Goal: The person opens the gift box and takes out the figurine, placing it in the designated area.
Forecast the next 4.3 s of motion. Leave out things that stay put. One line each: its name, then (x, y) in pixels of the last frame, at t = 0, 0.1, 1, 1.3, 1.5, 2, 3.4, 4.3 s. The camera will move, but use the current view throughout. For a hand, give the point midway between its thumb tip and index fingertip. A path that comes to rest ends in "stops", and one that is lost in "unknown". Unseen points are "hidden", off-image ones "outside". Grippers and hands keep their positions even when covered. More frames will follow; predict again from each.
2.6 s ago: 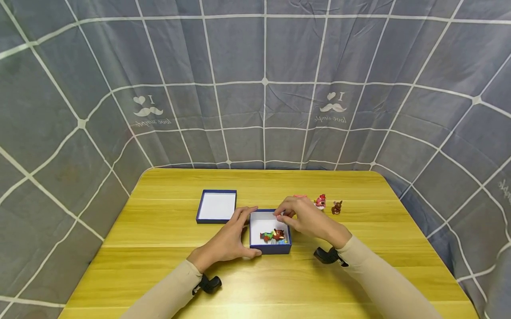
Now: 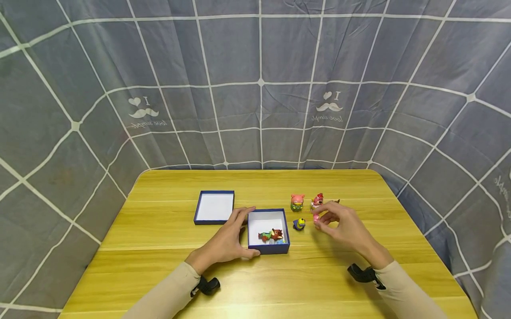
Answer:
small bright pink figurine: (316, 218) (320, 217) (337, 218) (337, 220) (339, 221) stops
right hand: (311, 220) (315, 220) (333, 221) (334, 222) (334, 223) (334, 225) (332, 225) (337, 219)

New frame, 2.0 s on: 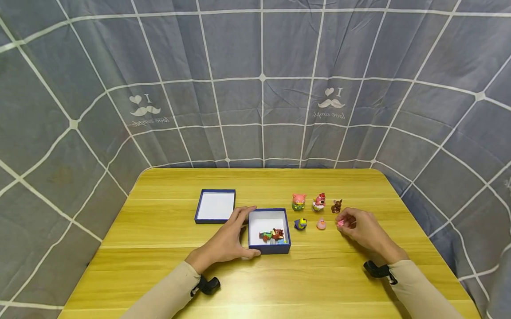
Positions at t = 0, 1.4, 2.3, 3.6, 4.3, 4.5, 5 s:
right hand: (335, 225) (334, 226) (339, 220) (268, 232) (267, 237) (264, 235) (263, 235)

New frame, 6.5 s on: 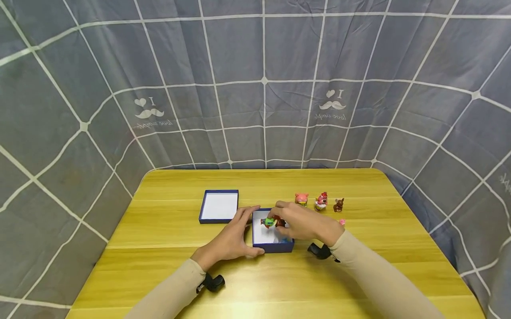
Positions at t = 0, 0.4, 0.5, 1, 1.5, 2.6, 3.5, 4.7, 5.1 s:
red-brown and green figurine: (272, 222) (276, 219) (277, 219) (280, 217) (289, 213) (304, 214) (314, 220) (315, 233) (313, 238)
right hand: (270, 226) (274, 222) (275, 222) (279, 221) (286, 216) (299, 217) (308, 223) (308, 236) (307, 239)

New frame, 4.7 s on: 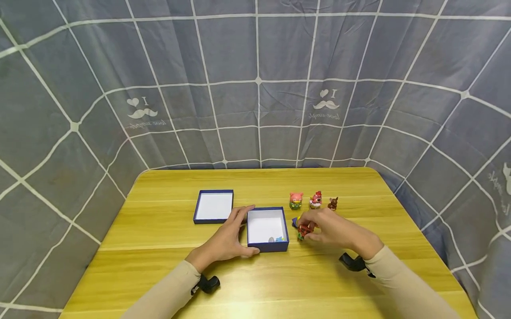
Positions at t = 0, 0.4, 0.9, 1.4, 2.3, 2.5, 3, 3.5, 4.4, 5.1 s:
right hand: (299, 233) (297, 236) (299, 239) (299, 239) (299, 237) (299, 234) (283, 226) (268, 232) (267, 242) (267, 241)

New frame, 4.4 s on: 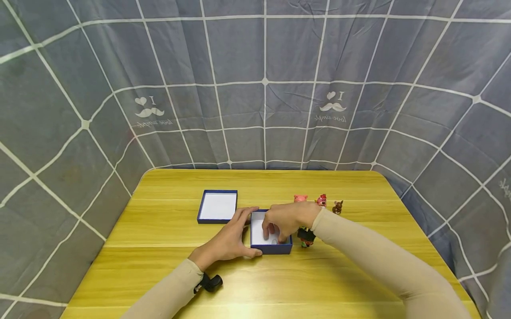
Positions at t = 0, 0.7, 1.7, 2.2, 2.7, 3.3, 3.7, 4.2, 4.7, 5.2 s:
light blue figurine: (279, 242) (279, 241) (276, 236) (274, 229) (273, 229) (273, 229) (274, 228) (275, 227) (275, 224) (279, 225)
right hand: (270, 243) (270, 243) (267, 235) (264, 226) (264, 225) (265, 225) (267, 225) (270, 224) (273, 227) (277, 228)

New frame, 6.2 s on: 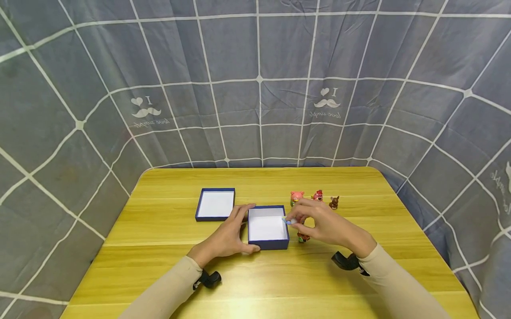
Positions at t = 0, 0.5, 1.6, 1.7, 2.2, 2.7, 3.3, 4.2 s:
light blue figurine: (289, 221) (296, 221) (310, 219) (311, 219) (318, 223) (322, 228) (323, 234) (321, 237)
right hand: (287, 226) (296, 228) (311, 225) (313, 225) (319, 230) (324, 235) (324, 240) (322, 242)

